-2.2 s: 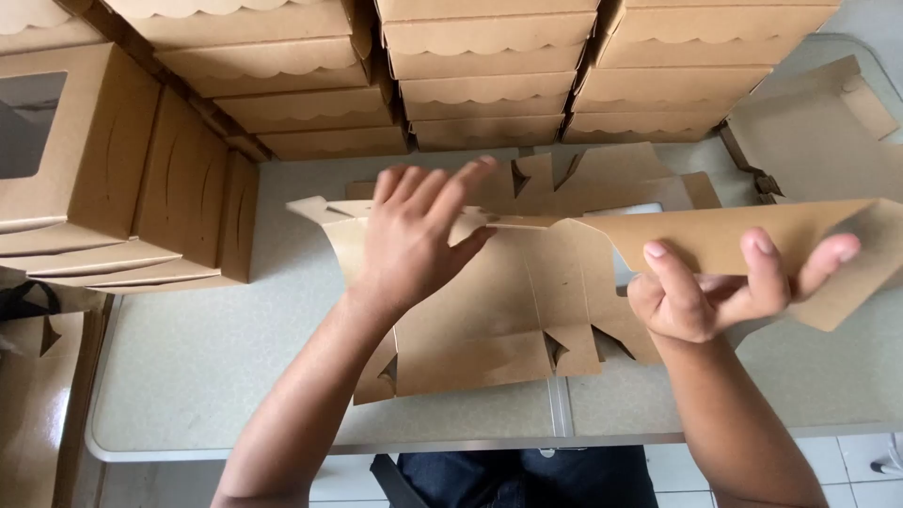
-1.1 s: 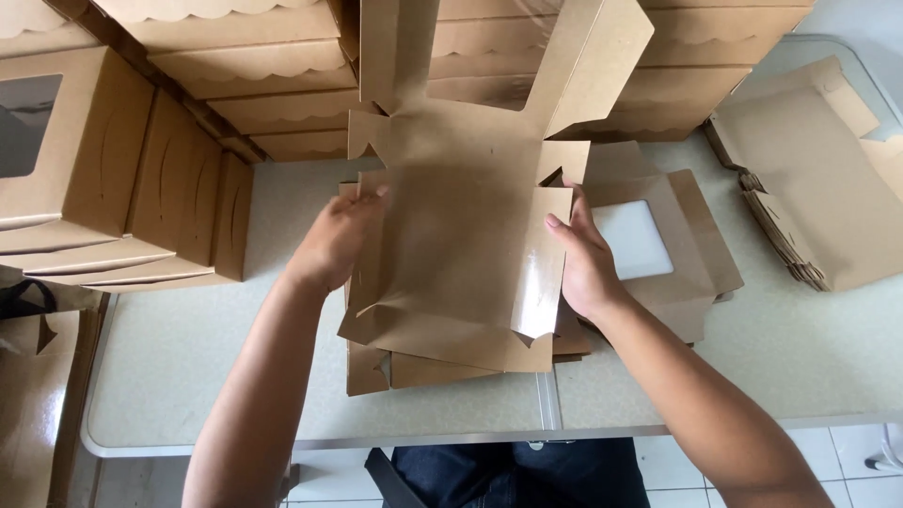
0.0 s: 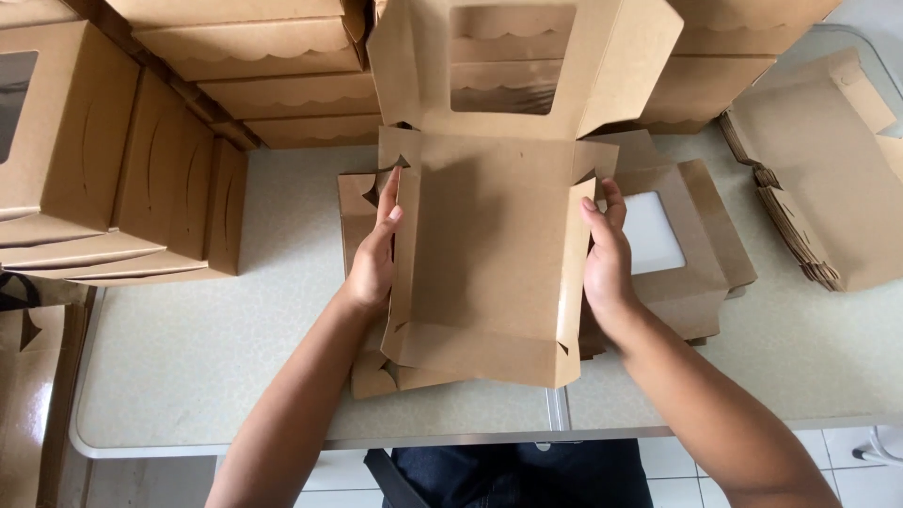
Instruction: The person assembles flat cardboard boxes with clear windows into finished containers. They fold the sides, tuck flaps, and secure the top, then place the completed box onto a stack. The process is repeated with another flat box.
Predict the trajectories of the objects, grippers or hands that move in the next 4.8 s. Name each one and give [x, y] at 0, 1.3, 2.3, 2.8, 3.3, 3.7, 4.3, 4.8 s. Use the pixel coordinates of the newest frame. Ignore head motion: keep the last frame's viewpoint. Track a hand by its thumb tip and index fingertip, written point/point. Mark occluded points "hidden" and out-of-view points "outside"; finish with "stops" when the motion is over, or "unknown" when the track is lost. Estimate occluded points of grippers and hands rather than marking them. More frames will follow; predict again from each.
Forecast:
brown cardboard box with clear window: [491, 219] [482, 249] [448, 223] [414, 199] [426, 199] [420, 194] [418, 195] [411, 196]
left hand: [404, 207]/[401, 164] [418, 249]/[397, 186] [338, 196]/[324, 162] [326, 199]/[286, 191] [340, 205]/[293, 199] [356, 224]/[299, 200] [350, 225]/[304, 209] [352, 234]/[303, 216]
right hand: [583, 200]/[604, 177] [569, 232]/[552, 204] [609, 234]/[583, 180] [587, 241]/[578, 201] [605, 215]/[578, 179] [596, 212]/[563, 200] [631, 209]/[580, 188] [586, 207]/[550, 202]

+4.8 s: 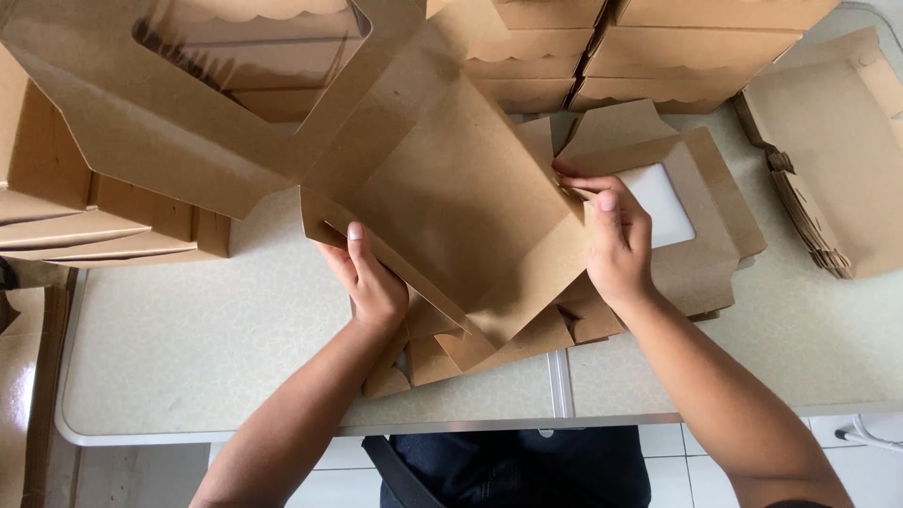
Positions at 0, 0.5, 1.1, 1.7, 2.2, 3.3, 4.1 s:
left hand: [352, 216]/[299, 197] [346, 212]/[291, 195] [349, 215]/[299, 194] [338, 216]/[294, 196] [360, 249]/[318, 222] [360, 212]/[299, 199] [383, 212]/[322, 175]
right hand: [603, 191]/[564, 184] [591, 216]/[572, 195] [580, 204]/[579, 193] [617, 197]/[592, 177] [608, 182]/[590, 166] [485, 301]/[501, 315] [478, 336]/[491, 279]

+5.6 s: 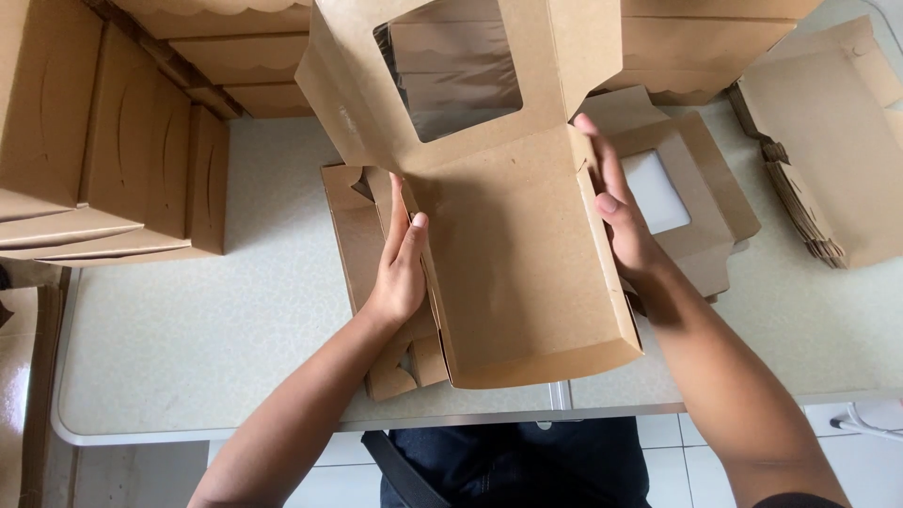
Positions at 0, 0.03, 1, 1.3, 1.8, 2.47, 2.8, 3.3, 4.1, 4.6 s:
brown cardboard box with clear window: [501, 219] [501, 219] [488, 232] [492, 231] [506, 231] [524, 248] [524, 248] [518, 240] [524, 247] [536, 246]
left hand: [419, 214]/[392, 172] [420, 213]/[390, 170] [395, 206]/[373, 165] [397, 205]/[386, 169] [387, 221]/[406, 191] [432, 239]/[432, 198] [422, 234]/[439, 235] [445, 265]/[415, 208] [416, 236]/[421, 186] [428, 242]/[428, 216]
right hand: [597, 200]/[578, 114] [599, 200]/[576, 120] [577, 209]/[558, 185] [591, 205]/[570, 196] [613, 180]/[603, 175] [608, 165]/[581, 157] [612, 174]/[587, 161] [596, 201]/[585, 168] [607, 198]/[576, 161] [608, 186]/[561, 158]

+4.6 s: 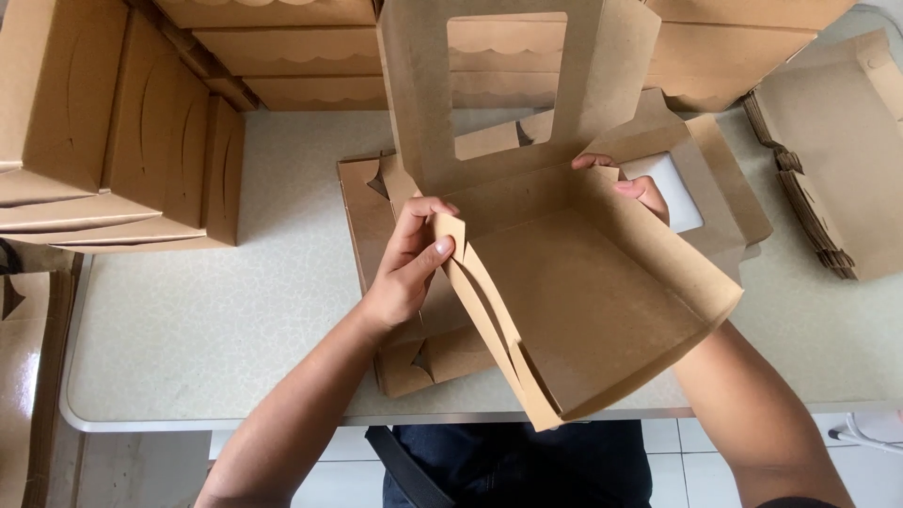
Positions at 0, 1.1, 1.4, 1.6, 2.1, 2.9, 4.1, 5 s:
brown cardboard box with clear window: [550, 247] [548, 217] [544, 216] [518, 181] [514, 169] [474, 206] [486, 195] [484, 208]
left hand: [444, 239]/[445, 213] [445, 289]/[401, 177] [461, 267]/[477, 243] [443, 243]/[473, 217] [457, 250]/[457, 205] [485, 273]/[487, 235] [468, 276]/[418, 205] [479, 288]/[426, 246]
right hand: [623, 189]/[576, 160] [621, 186]/[583, 158] [628, 207]/[607, 152] [623, 238]/[628, 156] [585, 248]/[639, 173] [509, 269]/[569, 228] [549, 302]/[580, 264] [545, 306]/[596, 245]

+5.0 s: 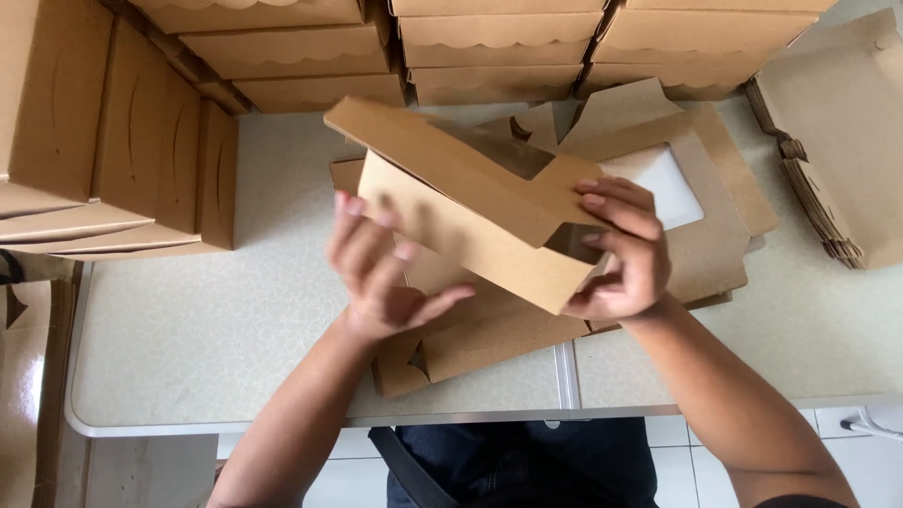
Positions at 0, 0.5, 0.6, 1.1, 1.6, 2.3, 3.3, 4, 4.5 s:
brown cardboard box with clear window: [473, 205] [480, 211] [477, 208] [536, 198] [560, 190] [578, 193] [565, 195] [572, 212] [572, 197]
left hand: [472, 287]/[413, 245] [423, 245]/[327, 135] [434, 253]/[360, 138] [475, 316]/[434, 166] [522, 334]/[467, 209] [539, 365]/[491, 237] [533, 359]/[492, 239] [478, 283]/[468, 215] [496, 321]/[471, 228]
right hand: [537, 303]/[588, 240] [557, 298]/[599, 211] [548, 290]/[601, 197] [600, 277]/[672, 154] [677, 214]/[647, 136] [684, 195]/[626, 130] [672, 197]/[637, 142] [670, 191]/[625, 140] [673, 195]/[621, 145]

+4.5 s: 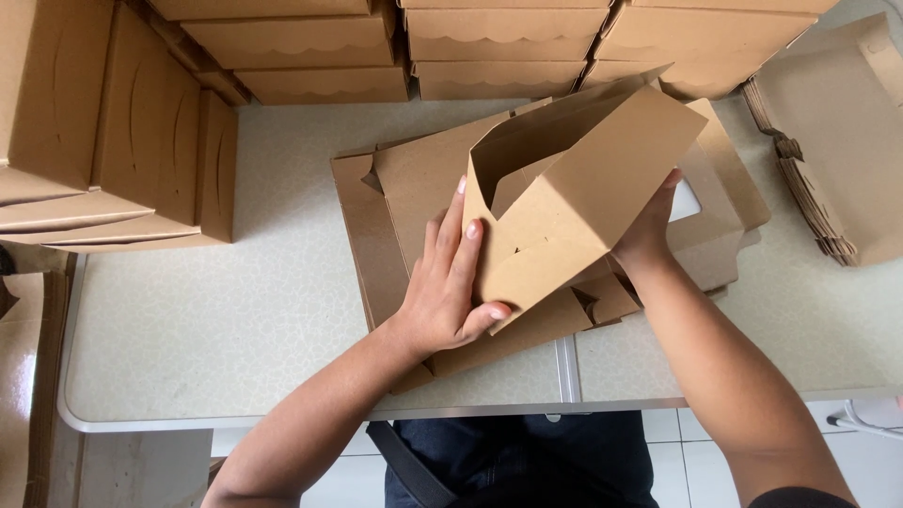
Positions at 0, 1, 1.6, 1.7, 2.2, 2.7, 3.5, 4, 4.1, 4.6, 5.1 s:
brown cardboard box with clear window: [578, 190] [559, 197] [495, 197] [492, 195] [491, 208] [498, 208] [538, 238] [538, 251] [537, 248] [538, 246] [547, 243]
left hand: [503, 313]/[480, 219] [508, 324]/[478, 223] [406, 248]/[381, 174] [394, 237]/[392, 175] [380, 228]/[394, 182] [389, 227]/[397, 179] [413, 272]/[418, 198] [435, 305]/[431, 208] [436, 306]/[428, 208] [428, 295]/[398, 197] [439, 302]/[405, 206]
right hand: [677, 190]/[624, 141] [675, 196]/[609, 151] [646, 189]/[612, 118] [623, 204]/[638, 119] [665, 188]/[631, 169] [666, 196]/[630, 170] [723, 309]/[654, 200] [711, 321]/[661, 213] [715, 307]/[652, 218] [708, 334]/[625, 232] [622, 287]/[665, 172]

